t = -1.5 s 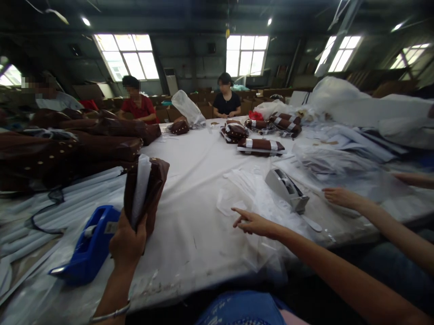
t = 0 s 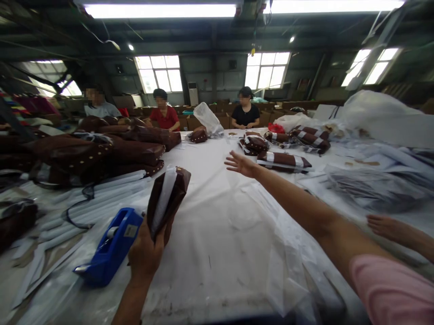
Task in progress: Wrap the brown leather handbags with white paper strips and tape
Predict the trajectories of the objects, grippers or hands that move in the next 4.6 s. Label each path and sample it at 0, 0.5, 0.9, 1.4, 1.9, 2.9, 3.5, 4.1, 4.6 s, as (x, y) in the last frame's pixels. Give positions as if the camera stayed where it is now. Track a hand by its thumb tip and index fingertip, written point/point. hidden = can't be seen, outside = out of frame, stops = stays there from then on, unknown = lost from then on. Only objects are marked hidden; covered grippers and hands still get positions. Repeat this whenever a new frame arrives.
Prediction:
brown leather handbag: (168, 200) (168, 199) (167, 200) (164, 201) (166, 198) (176, 198) (219, 231) (216, 232) (216, 233)
white paper strip: (239, 213) (225, 204) (215, 177) (224, 175) (232, 225) (228, 227) (236, 247) (246, 272) hidden
left hand: (162, 224)/(145, 211) (162, 224)/(145, 212) (160, 224)/(144, 212) (156, 226)/(141, 215) (161, 225)/(144, 213) (166, 208)/(157, 199) (220, 254)/(229, 238) (225, 255)/(231, 240) (228, 245)/(230, 238)
right hand: (227, 158)/(226, 160) (228, 217)/(228, 212) (209, 170)/(215, 172) (223, 177)/(226, 173) (237, 243)/(234, 246) (241, 288)/(228, 257) (243, 291)/(230, 268) (221, 205)/(219, 206) (216, 202)/(217, 198)

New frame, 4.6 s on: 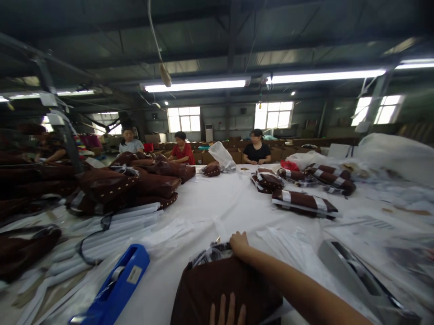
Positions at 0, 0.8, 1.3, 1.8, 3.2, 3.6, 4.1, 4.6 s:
white paper strip: hidden hidden hidden hidden (241, 241) (256, 273) (253, 282) (251, 283)
left hand: (242, 313)/(245, 301) outside/(247, 308) outside/(247, 308) outside/(246, 307) outside/(246, 307) outside/(247, 308) stops
right hand: (228, 246)/(229, 241) (231, 253)/(233, 254) (231, 252)/(233, 252) (225, 249)/(225, 242) (248, 237)/(245, 219) (285, 307)/(270, 284) (272, 298)/(254, 277) (266, 293)/(243, 293)

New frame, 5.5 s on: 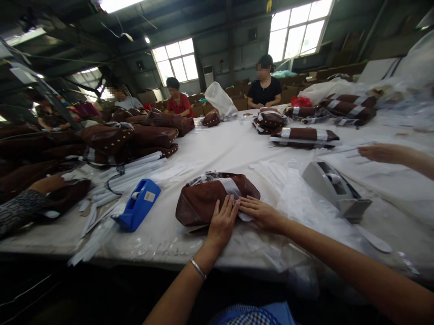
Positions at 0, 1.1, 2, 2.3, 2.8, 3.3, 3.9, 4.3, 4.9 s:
white paper strip: (231, 189) (245, 207) (240, 196) (237, 194) (234, 195) (235, 200) stops
left hand: (232, 216)/(240, 202) (234, 216)/(243, 205) (231, 217)/(242, 204) (230, 216)/(242, 204) (224, 217)/(237, 205) (228, 217)/(238, 207) (228, 217)/(236, 206) (226, 217)/(235, 205) (227, 220)/(238, 211)
right hand: (253, 218)/(236, 207) (224, 183)/(224, 181) (254, 238)/(245, 235) (266, 242)/(254, 241) (263, 259)/(249, 255) (225, 188)/(218, 181) (211, 179)/(221, 184) unknown

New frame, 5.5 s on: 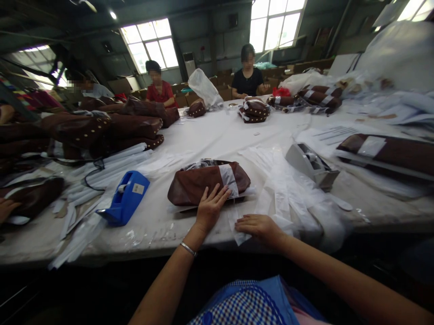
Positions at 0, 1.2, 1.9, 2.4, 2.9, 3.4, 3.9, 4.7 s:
white paper strip: (229, 181) (224, 179) (225, 176) (226, 175) (229, 175) (229, 176) (230, 173) (224, 173)
piece of clear tape: hidden hidden hidden hidden hidden hidden (333, 186) (247, 177)
right hand: (247, 228)/(234, 229) (228, 171)/(225, 173) (225, 171)/(227, 171) (237, 162)/(235, 160) unknown

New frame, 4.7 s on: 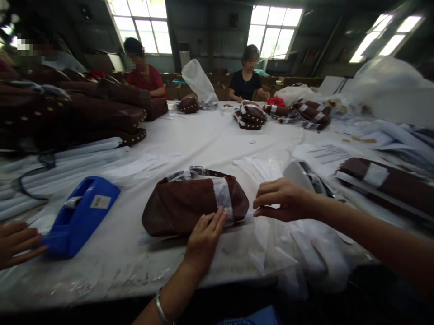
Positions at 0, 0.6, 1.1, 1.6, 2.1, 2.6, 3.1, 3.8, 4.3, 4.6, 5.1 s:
brown leather handbag: (195, 204) (195, 204) (196, 202) (197, 203) (201, 203) (197, 200) (195, 199) (180, 185) (174, 183) (174, 182) (167, 180)
white paper strip: (223, 198) (219, 201) (220, 197) (224, 209) (224, 194) (224, 194) (224, 194) (187, 172) (172, 169) (170, 169) (156, 166)
white paper strip: hidden hidden hidden hidden hidden (314, 282) (314, 282) (244, 253) (216, 217) (208, 203) (202, 226)
piece of clear tape: (253, 208) (220, 196) (221, 189) hidden hidden hidden hidden hidden hidden hidden hidden
left hand: (213, 227)/(227, 211) (218, 226)/(227, 212) (219, 225)/(227, 211) (207, 231)/(219, 217) (170, 239)/(186, 220) (183, 237)/(180, 217) (171, 234)/(181, 215) (160, 229)/(148, 213) (156, 228)/(140, 214) (155, 228)/(139, 214) (151, 227)/(132, 215)
right hand: (258, 213)/(255, 211) (219, 192)/(222, 187) (217, 173)/(218, 169) (211, 199)/(207, 180) (224, 205)/(222, 204) (206, 227)/(207, 221) (249, 259)/(244, 233) (239, 210)/(230, 213) (227, 208)/(224, 193) (224, 207)/(223, 207) (209, 168)/(213, 150)

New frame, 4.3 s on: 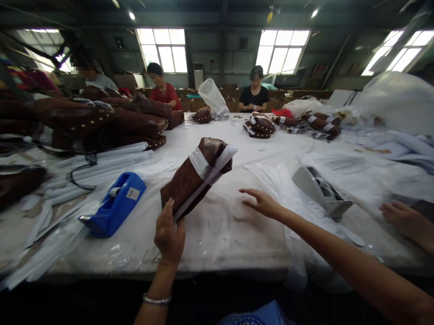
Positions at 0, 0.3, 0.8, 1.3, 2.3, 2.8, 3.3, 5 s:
brown leather handbag: (197, 178) (197, 177) (191, 175) (188, 174) (254, 196) (246, 208) (238, 203) (236, 204)
white paper strip: (200, 163) (199, 163) (188, 162) (188, 161) (275, 193) (264, 204) stops
white paper strip: (234, 204) (225, 196) (221, 215) (229, 254) stops
left hand: (181, 215)/(171, 200) (180, 214)/(171, 200) (177, 213)/(165, 200) (175, 211)/(162, 198) (218, 222)/(229, 212) (226, 229)/(236, 220) (215, 228)/(225, 218) (215, 231)/(224, 222)
right hand: (241, 201)/(237, 190) (238, 203)/(236, 203) (224, 168)/(228, 153) (228, 218)/(227, 201) (251, 238)/(241, 230) (224, 179)/(230, 184) (225, 179)/(230, 182) (214, 187)/(218, 186)

